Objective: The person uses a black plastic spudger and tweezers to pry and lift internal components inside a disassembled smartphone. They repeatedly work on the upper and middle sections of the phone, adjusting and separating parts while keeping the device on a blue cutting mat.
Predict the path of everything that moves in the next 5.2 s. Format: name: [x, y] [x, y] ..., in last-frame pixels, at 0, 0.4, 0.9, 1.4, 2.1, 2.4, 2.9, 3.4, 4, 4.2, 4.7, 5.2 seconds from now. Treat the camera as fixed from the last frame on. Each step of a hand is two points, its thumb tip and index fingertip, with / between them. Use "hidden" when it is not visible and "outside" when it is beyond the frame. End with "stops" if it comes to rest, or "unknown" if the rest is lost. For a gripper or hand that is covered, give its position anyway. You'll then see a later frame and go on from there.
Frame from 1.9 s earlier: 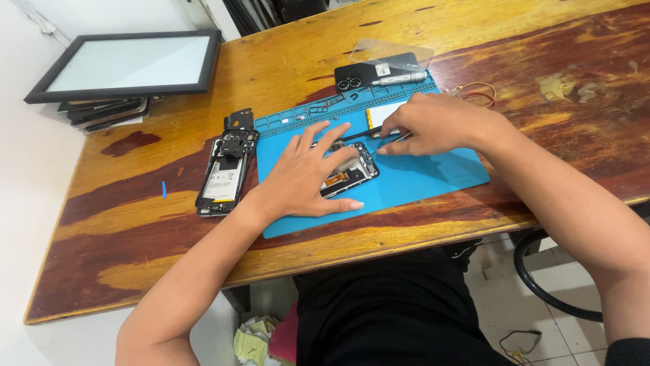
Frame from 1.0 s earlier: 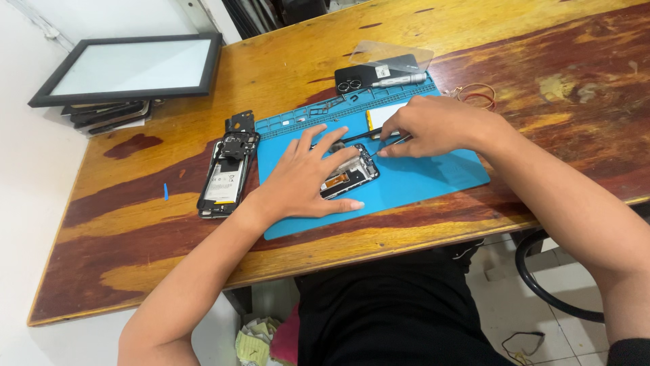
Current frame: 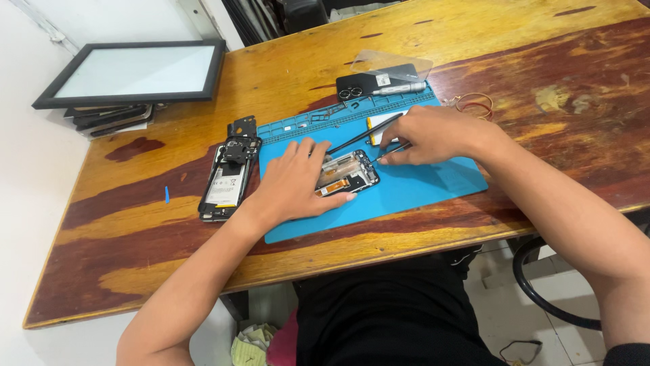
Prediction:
opened phone frame with orange flex cables: [340, 177] [339, 178] [336, 179] [334, 180] [328, 170] [323, 158] [325, 137] [314, 132] [311, 143] [302, 148] [297, 145] [297, 145]
metal tweezers: [395, 150] [395, 152] [392, 150] [392, 149] [389, 138] [384, 124] [365, 153] [362, 152] [363, 158] [367, 151] [357, 136] [359, 145]
left hand: [351, 202]/[327, 145] [354, 203]/[311, 135] [351, 212]/[304, 171] [352, 212]/[314, 165] [321, 144]/[307, 166] [310, 132]/[303, 157] [300, 124]/[322, 125] [275, 109]/[324, 106] [262, 106]/[324, 94] [257, 110]/[322, 104] [309, 133]/[311, 104] [310, 138]/[314, 104]
right hand: [383, 165]/[384, 147] [383, 166]/[385, 148] [385, 164]/[383, 147] [387, 166]/[384, 148] [383, 151]/[384, 132] [378, 136]/[386, 124] [347, 166]/[358, 164] [344, 159]/[356, 174] [344, 171]/[353, 178] [351, 162]/[358, 164] [358, 144]/[358, 135] [358, 151]/[361, 147]

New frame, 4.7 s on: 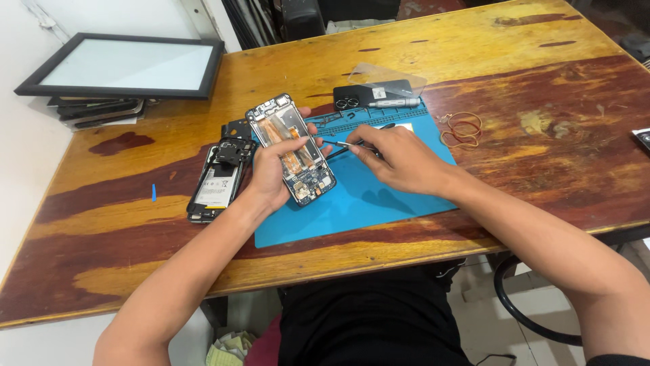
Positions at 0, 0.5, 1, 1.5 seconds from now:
metal tweezers: [351, 145] [353, 154] [351, 160] [350, 165]
left hand: [304, 139]/[307, 111] [305, 144]/[311, 112] [284, 143]/[301, 109] [300, 139]/[307, 111]
right hand: [353, 153]/[352, 144] [351, 160]/[355, 156] [348, 166]/[352, 159] [349, 172]/[349, 163]

